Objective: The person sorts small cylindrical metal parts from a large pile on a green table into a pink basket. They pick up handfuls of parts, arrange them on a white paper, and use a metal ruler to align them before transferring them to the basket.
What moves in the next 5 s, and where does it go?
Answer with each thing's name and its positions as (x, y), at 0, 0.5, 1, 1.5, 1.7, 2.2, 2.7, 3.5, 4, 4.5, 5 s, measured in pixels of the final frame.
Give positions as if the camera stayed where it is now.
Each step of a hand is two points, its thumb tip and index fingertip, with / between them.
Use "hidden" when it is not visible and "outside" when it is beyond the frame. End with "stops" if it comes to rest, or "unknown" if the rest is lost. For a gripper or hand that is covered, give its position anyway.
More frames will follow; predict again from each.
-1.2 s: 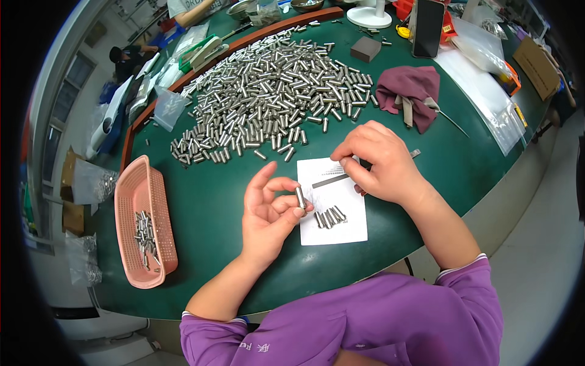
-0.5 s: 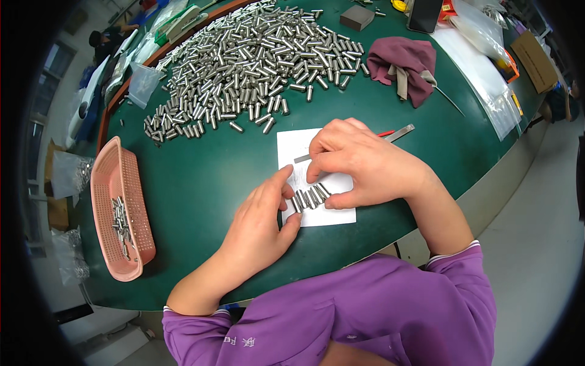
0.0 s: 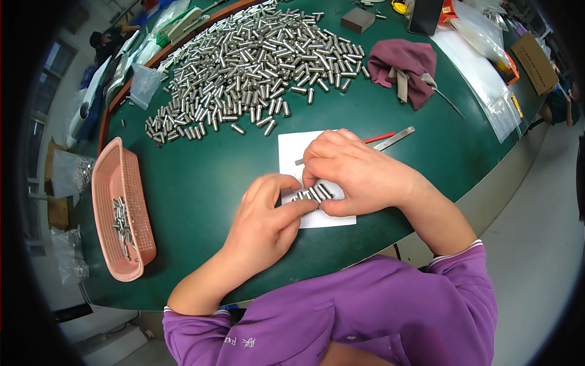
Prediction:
small steel cylindrical pin: (294, 200) (296, 208) (296, 208) (294, 210) (296, 210) (287, 209) (289, 209) (303, 209) (311, 206) (311, 206) (306, 208)
row of small steel cylindrical pins: (315, 194) (313, 197) (316, 197) (315, 199) (314, 200) (307, 203) (308, 202) (319, 197) stops
left hand: (294, 215)/(312, 200) (268, 184)/(270, 178) (300, 224)/(296, 174) (302, 222)/(296, 166) (301, 224)/(296, 166) (288, 227)/(281, 166) (292, 231)/(279, 169) (301, 237)/(294, 169) (305, 240)/(301, 170) (298, 233)/(292, 167) (284, 224)/(283, 163)
right hand: (330, 200)/(316, 184) (330, 193)/(319, 176) (334, 201)/(320, 187) (345, 195)/(344, 185) (342, 195)/(342, 186) (342, 204)/(337, 193) (342, 197)/(338, 193) (351, 176)/(342, 181) (346, 171)/(347, 171) (349, 171)/(346, 172) (349, 176)/(343, 178)

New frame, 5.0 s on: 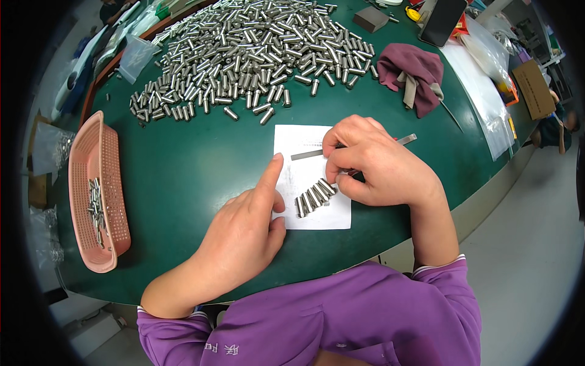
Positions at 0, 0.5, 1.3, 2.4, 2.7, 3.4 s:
small steel cylindrical pin: (299, 207) (291, 208) (280, 208) (291, 207) (289, 206) hidden
row of small steel cylindrical pins: (318, 194) (312, 199) (301, 201) (311, 198) (310, 199) hidden
right hand: (346, 177)/(341, 178) (343, 184)/(337, 186) (339, 192)/(335, 194) (347, 183)/(338, 186) (348, 163)/(332, 160) (502, 187)/(507, 187)

